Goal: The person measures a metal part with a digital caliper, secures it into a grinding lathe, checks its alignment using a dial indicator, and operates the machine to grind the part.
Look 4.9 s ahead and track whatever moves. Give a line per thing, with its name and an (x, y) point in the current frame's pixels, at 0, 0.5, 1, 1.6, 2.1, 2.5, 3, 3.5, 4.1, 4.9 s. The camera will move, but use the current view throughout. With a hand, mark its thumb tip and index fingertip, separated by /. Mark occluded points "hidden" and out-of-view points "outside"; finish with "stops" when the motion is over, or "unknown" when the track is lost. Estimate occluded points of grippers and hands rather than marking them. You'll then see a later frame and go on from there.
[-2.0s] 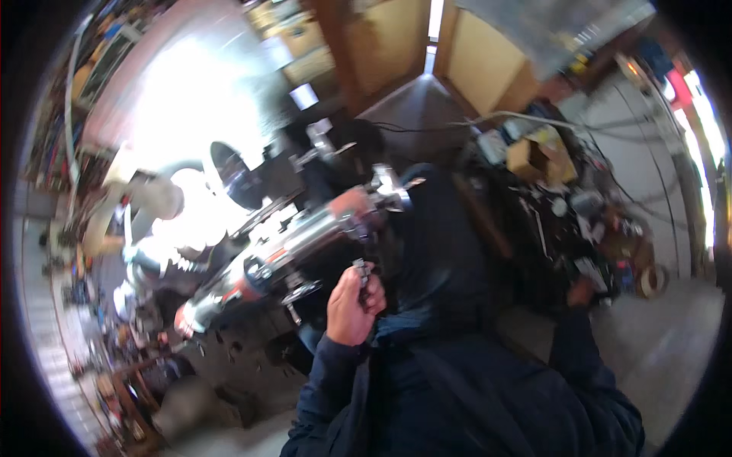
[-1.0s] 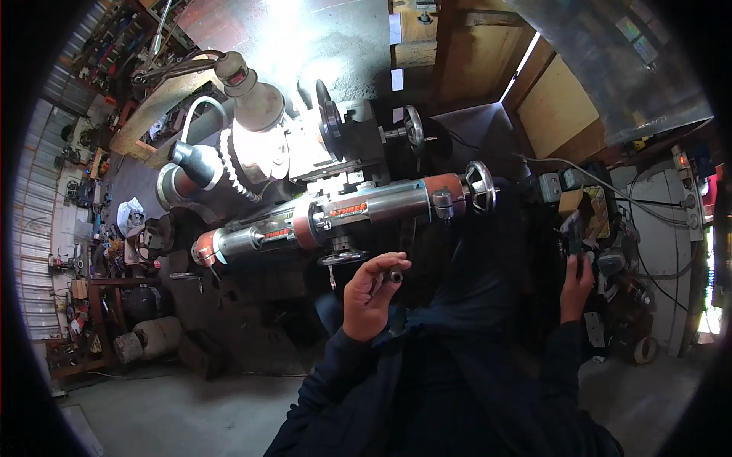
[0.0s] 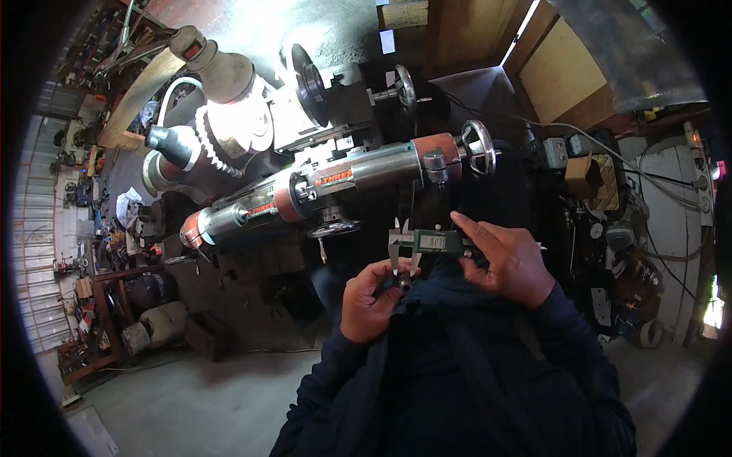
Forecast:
small cylindrical metal part: (403, 282) (397, 293) (396, 293) (395, 294) (387, 288) (388, 282) (391, 279) (387, 294) (391, 298) (391, 300)
green digital caliper: (437, 242) (431, 259) (428, 258) (430, 262) (428, 258) (430, 255) (430, 251) (427, 263) (426, 267) (425, 271)
left hand: (403, 288)/(403, 268) (392, 291)/(396, 271) (396, 293)/(391, 271) (396, 291)/(401, 274) (393, 286)/(397, 270) (396, 284)/(396, 269) (390, 274)/(387, 262) (383, 287)/(395, 273) (388, 288)/(396, 273) (385, 289)/(396, 278)
right hand: (472, 260)/(458, 210) (470, 271)/(445, 227) (461, 274)/(451, 237) (461, 278)/(453, 244) (456, 276)/(452, 245) (456, 276)/(455, 245) (454, 272)/(449, 232) (457, 276)/(444, 237) (456, 281)/(456, 254) (455, 284)/(456, 258)

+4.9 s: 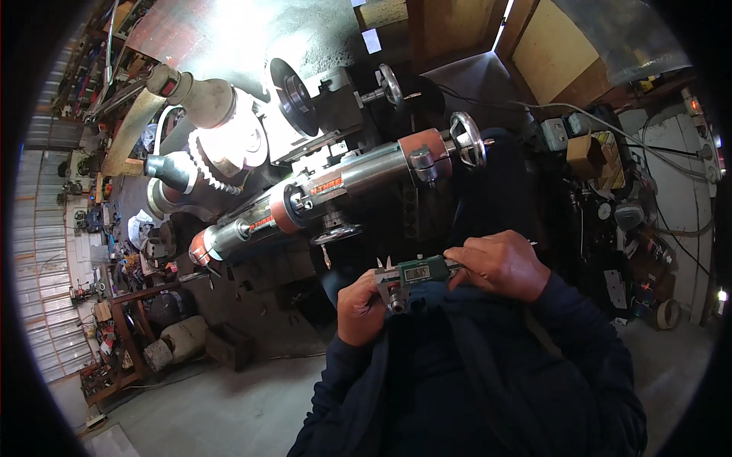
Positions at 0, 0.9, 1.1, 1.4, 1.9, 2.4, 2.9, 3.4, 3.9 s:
small cylindrical metal part: (395, 300) (376, 296) (387, 280) (418, 242) (394, 250) (432, 256) (435, 258) (429, 268) (427, 251)
green digital caliper: (421, 272) (426, 272) (472, 226) (604, 221) (606, 284) (597, 284) (607, 284) hidden hidden
small open cardboard box: (586, 155) (586, 155) (586, 155) (586, 155) (586, 155) (586, 155) (586, 155) (635, 160) (622, 156)
left hand: (388, 290)/(397, 279) (386, 289)/(387, 277) (394, 277)/(402, 259) (426, 254)/(430, 240) (401, 247)/(398, 261) (440, 242)/(439, 246) (445, 261)/(435, 267) (430, 271)/(433, 264) (426, 257)/(432, 246)
right hand: (456, 281)/(455, 255) (451, 281)/(448, 252) (474, 256)/(481, 222) (583, 233)/(590, 234) (604, 293)/(598, 302) (600, 295)/(600, 300) (566, 175)/(579, 175) (619, 157)/(626, 162) (541, 192)/(545, 180)

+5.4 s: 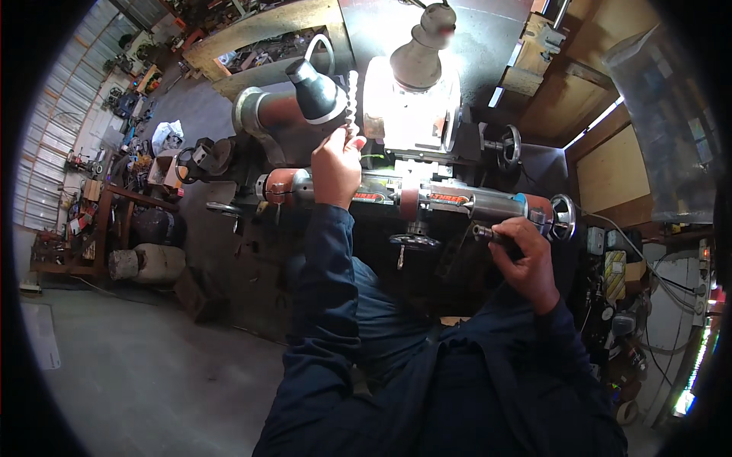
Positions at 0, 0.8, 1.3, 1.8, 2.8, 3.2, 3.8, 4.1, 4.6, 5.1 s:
small cylindrical metal part: (489, 234) (480, 177) (491, 174) (492, 169) (498, 190) (491, 191) (477, 192) (465, 184) stops
segmented flexible coolant hose: (351, 109) (355, 115) (355, 115) (355, 115) (355, 115) (355, 115) (355, 115) (355, 115) (345, 116) (334, 109)
left hand: (358, 138)/(355, 134) (384, 250)/(381, 251) (353, 220)/(367, 218) (359, 237)/(367, 237) (352, 73)/(358, 70) (360, 91)/(368, 90) (338, 60)/(340, 57) (256, 98)/(256, 91) (349, 151)/(337, 148) (346, 150)/(336, 139)
right hand: (496, 247)/(498, 229) (477, 191)/(480, 179) (489, 186)/(489, 177) (490, 185)/(489, 173) (496, 201)/(499, 199) (485, 202)/(489, 191) (477, 205)/(481, 189) (473, 200)/(476, 184) stops

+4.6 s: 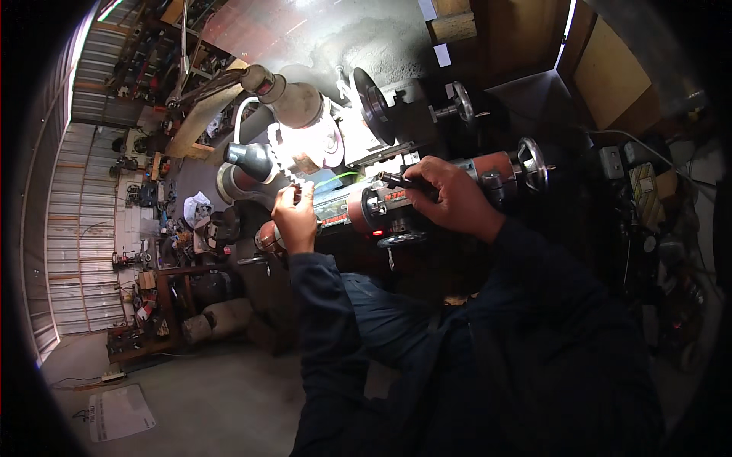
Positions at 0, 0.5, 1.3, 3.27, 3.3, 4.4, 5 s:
small cylindrical metal part: (398, 182) (399, 182) (401, 180) (403, 200) stops
segmented flexible coolant hose: (282, 167) (282, 158) (275, 144) (277, 154) stops
left hand: (308, 187)/(299, 188) (314, 182)/(302, 176) (298, 165)/(285, 167) (364, 237)/(363, 239) (373, 236)/(373, 237) (377, 188)/(377, 188) (382, 191)/(380, 190)
right hand: (412, 194)/(411, 179) (413, 196)/(413, 179) (414, 194)/(413, 177) (413, 206)/(406, 193) (413, 207)/(406, 193) (411, 205)/(401, 187) (411, 206)/(399, 186)

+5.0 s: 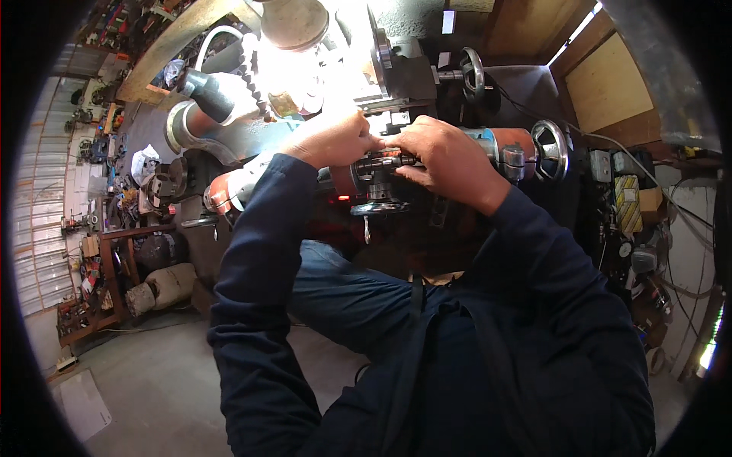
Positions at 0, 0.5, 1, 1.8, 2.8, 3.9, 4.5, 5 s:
small cylindrical metal part: (391, 162) (392, 165) (397, 164) (396, 162) (380, 173) (392, 167) (388, 181) (492, 227)
left hand: (364, 149)/(360, 147) (327, 172)/(327, 163) (330, 168)/(327, 165) (382, 166)/(384, 153) (381, 166)/(384, 152) (402, 171)/(395, 153) (409, 184)/(394, 172) (492, 202)/(513, 191)
right hand: (403, 170)/(393, 145) (410, 172)/(404, 157) (411, 170)/(404, 156) (475, 199)/(488, 140) (499, 182)/(514, 137) (499, 180)/(519, 139) (502, 175)/(517, 143) (511, 175)/(512, 145)

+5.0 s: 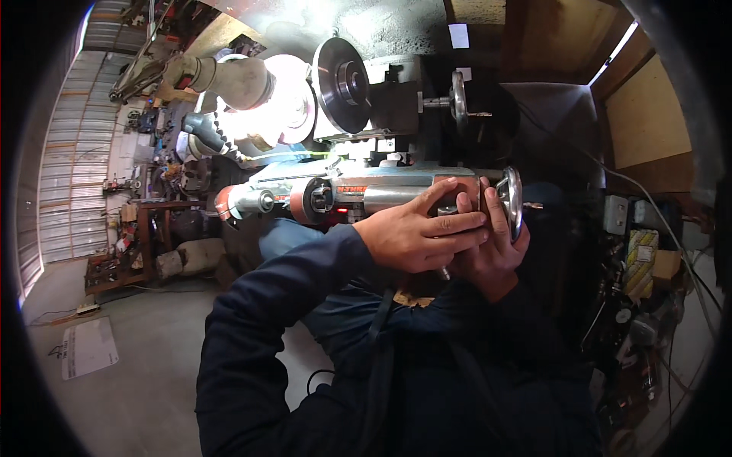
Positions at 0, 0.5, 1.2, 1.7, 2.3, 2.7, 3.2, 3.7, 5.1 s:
small cylindrical metal part: (441, 271) (443, 269) (400, 276) (324, 212) (346, 200) (349, 198) (340, 201) stops
steel and orange tailstock with handwheel: (429, 192) (427, 195) (406, 207) (406, 207) (443, 197) (448, 194) stops
left hand: (442, 247)/(466, 240) (432, 244)/(460, 240) (420, 254)/(417, 254) (356, 211)/(365, 199) (358, 195)/(369, 180) (361, 194)/(368, 180) (354, 206)/(360, 198) (272, 164)/(316, 165) (290, 168)/(319, 166)
right hand: (458, 225)/(464, 193) (465, 221)/(457, 195) (452, 271)/(436, 217) (373, 219)/(351, 195) (394, 193)/(393, 184) (401, 201)/(403, 186) stops

